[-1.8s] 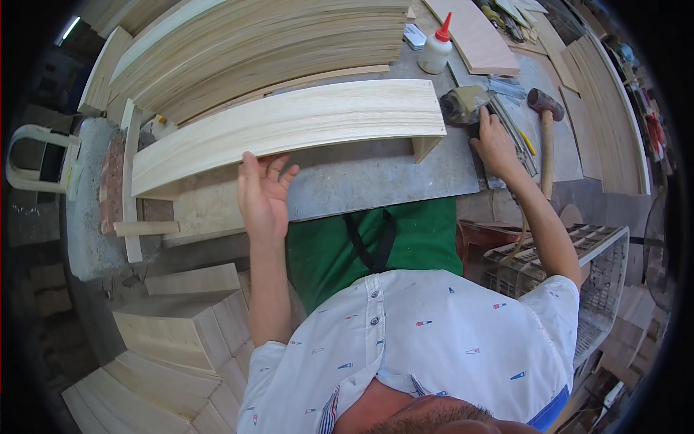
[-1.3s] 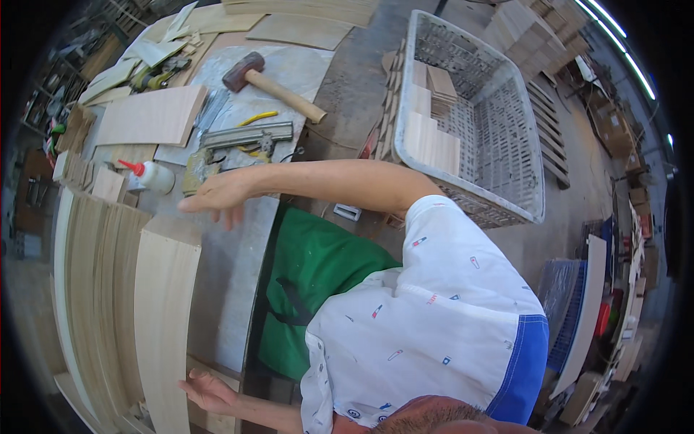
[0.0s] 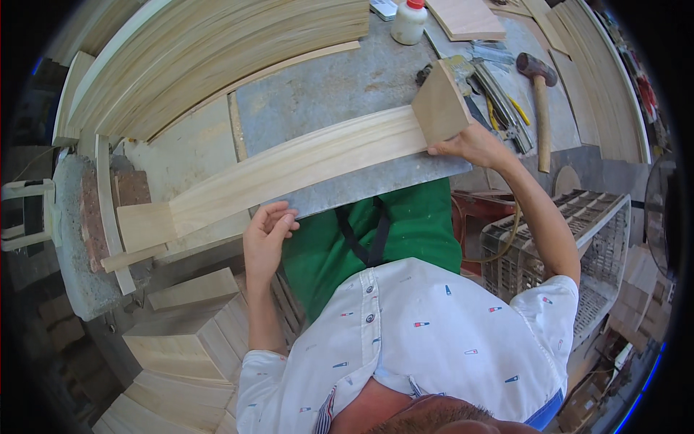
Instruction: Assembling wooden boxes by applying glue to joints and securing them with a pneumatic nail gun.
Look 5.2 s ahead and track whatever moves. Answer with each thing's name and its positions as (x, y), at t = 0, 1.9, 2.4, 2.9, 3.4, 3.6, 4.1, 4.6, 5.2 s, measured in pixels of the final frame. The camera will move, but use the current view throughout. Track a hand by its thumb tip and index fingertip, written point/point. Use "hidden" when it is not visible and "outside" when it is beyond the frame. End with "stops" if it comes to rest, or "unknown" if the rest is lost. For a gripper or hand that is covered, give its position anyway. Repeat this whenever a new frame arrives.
U-shaped wooden box frame: (298, 165) (305, 155) (305, 155) (286, 158) (277, 167) (271, 172) (259, 183) (251, 190) (288, 172)
white glue bottle with red nozzle: (409, 22) (285, 193) (211, 183) (99, 174) (100, 216) (104, 214) (105, 184) (100, 156) (558, 25)
left hand: (291, 217)/(287, 204) (266, 227)/(244, 172) (227, 226)/(199, 213) (168, 228)/(159, 227) (169, 231)/(165, 233) (169, 232)/(164, 232) (171, 231)/(168, 234) (169, 233)/(168, 235) (348, 189)/(311, 147)
right hand: (429, 151)/(427, 113) (309, 216)/(285, 151) (227, 171)/(218, 152) (97, 174)/(102, 132) (105, 220)/(91, 185) (111, 217)/(96, 185) (109, 187)/(101, 159) (101, 161)/(95, 136) (579, 26)/outside

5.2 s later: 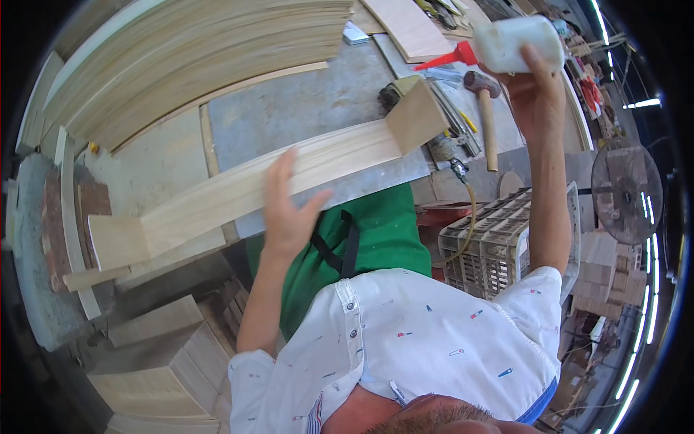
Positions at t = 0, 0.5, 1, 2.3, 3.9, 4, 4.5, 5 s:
U-shaped wooden box frame: (266, 179) (288, 170) hidden hidden (253, 188) (253, 185) (212, 163) (212, 163)
white glue bottle with red nozzle: (512, 46) (537, 78) (538, 85) (552, 129) (340, 40) stops
left hand: (323, 194)/(290, 154) (419, 152)/(395, 91) unknown
right hand: (527, 44)/(509, 25) (507, 72)/(499, 59) (508, 78)/(503, 64) (533, 130)/(533, 112) (442, 152)/(435, 143) (425, 150)/(421, 141) (370, 103)/(369, 104) (362, 110)/(362, 105)

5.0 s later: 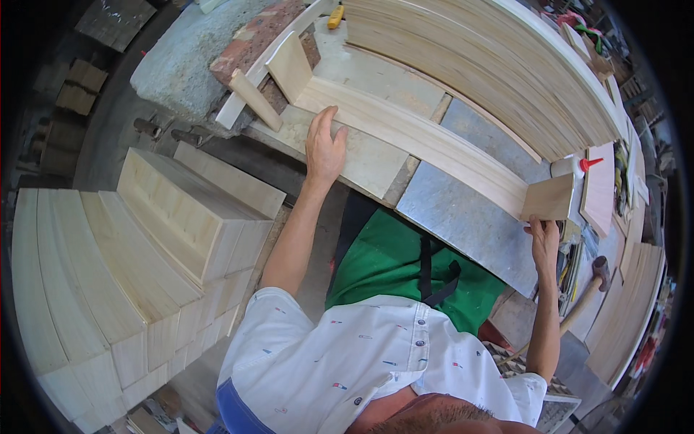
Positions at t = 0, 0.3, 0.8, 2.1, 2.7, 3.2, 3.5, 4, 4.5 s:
long pale wooden board: (542, 30) (542, 30) outside (395, 73) (396, 75) (447, 115) (441, 105) (384, 70) (373, 71)
pneumatic nail gun: (567, 250) (567, 250) (567, 250) (567, 250) (567, 250) (567, 250) (565, 256) (591, 166) outside
left hand: (342, 128)/(332, 107) (351, 134)/(344, 114) (356, 146)/(351, 124) (320, 64)/(326, 64) (339, 63)/(350, 72) (321, 69)/(325, 74) (333, 72)/(337, 75) (348, 63)/(366, 86) (350, 65)/(367, 86)
right hand: (534, 215)/(535, 211) (540, 229)/(541, 220) (553, 64)/(551, 26) (505, 160)/(498, 108) (498, 161)/(492, 111) (590, 233)/(595, 228) (553, 259)/(565, 255) (631, 201)/(631, 207) outside

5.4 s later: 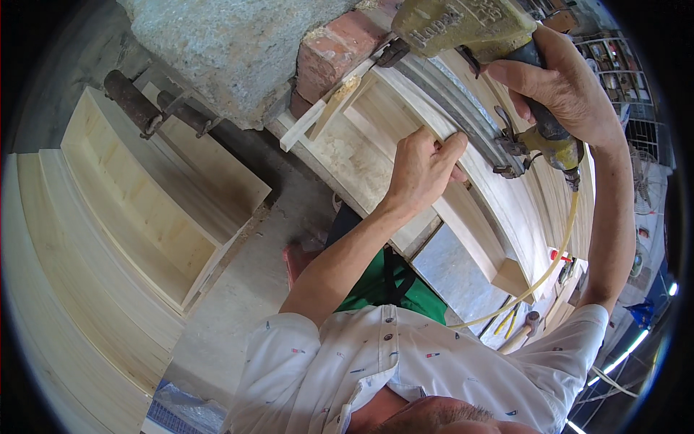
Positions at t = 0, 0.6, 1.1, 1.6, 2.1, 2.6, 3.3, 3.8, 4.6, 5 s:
U-shaped wooden box frame: (450, 212) (450, 212) (450, 212) (450, 212) (450, 212) (450, 212) (446, 212) (454, 225) (477, 274) (482, 274)
long pale wooden board: (483, 174) (485, 159) (482, 158) (486, 163) (486, 162) (496, 166) (503, 195) (505, 203) (539, 282) (539, 287)
pneumatic nail gun: (493, 65) (530, 76) (544, 76) (546, 73) (541, 84) (605, 221) (530, 346) (529, 340) (531, 322) (532, 343)
left hand: (465, 139)/(461, 148) (460, 134)/(458, 157) (459, 133)/(456, 158) (460, 133)/(452, 158) (461, 135)/(454, 158) (460, 130)/(449, 149) (497, 191)/(485, 189) (491, 184)/(488, 180) (507, 321)/(541, 296) (506, 319)/(538, 296)
right hand: (490, 73)/(497, 64) (500, 53)/(504, 54) (517, 53)/(515, 50) (512, 52)/(510, 52) (509, 44)/(505, 43) (594, 170)/(588, 159) (530, 342)/(529, 341) (523, 327)/(527, 327) (534, 299)/(526, 297) (511, 302)/(531, 293)

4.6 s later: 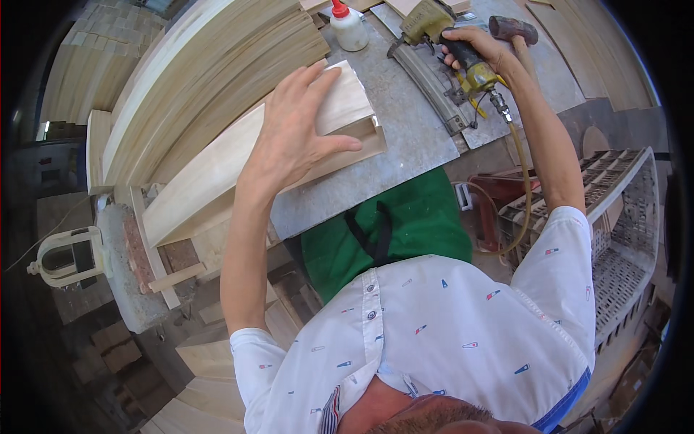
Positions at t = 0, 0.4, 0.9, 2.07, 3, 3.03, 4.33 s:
long pale wooden board: (233, 152) (249, 139) (242, 145) (251, 145) (237, 160) stops
pneumatic nail gun: (447, 56) (449, 78) (449, 78) (448, 60) (492, 68) (485, 70) (467, 67)
left hand: (361, 148)/(334, 71) (364, 144)/(346, 69) (371, 134)/(364, 73) (369, 130)/(368, 92) (372, 123)/(373, 83) stops
right hand: (448, 28)/(447, 40) (421, 82)/(412, 44) (366, 129)/(355, 76) (457, 55)/(467, 39) (494, 65)/(509, 50) (484, 62)/(499, 45) (455, 65)/(463, 35)

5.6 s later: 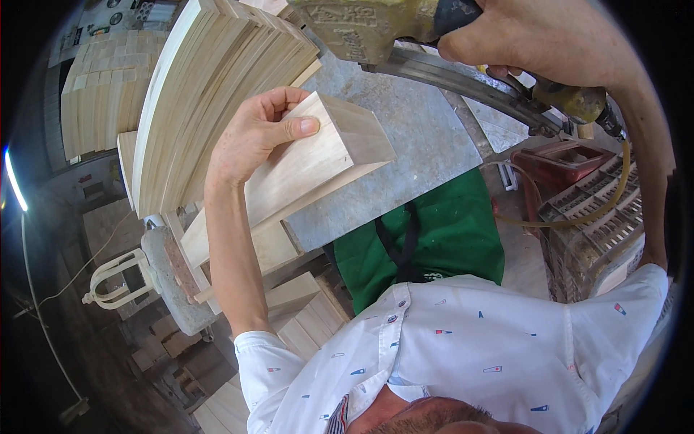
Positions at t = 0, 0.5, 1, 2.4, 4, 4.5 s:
U-shaped wooden box frame: (287, 212) (285, 213) (289, 211) (294, 209) (305, 245) (318, 224)
long pale wooden board: (260, 190) (261, 190) (262, 193) (259, 194) (245, 166) (274, 157)
pneumatic nail gun: (445, 43) (374, 24) (353, 18) (386, 34) (476, 60) (461, 64)
left hand: (322, 125)/(315, 103) (328, 120)/(322, 102) (331, 119)/(317, 91) (335, 117)/(320, 95) (229, 196)/(227, 183) (261, 182)/(249, 165)
right hand: (461, 36)/(470, 19) (362, 37)/(396, 12) (318, 67)/(341, 20) (365, 65)/(384, 11) (453, 67)/(444, 32) (358, 13)/outside

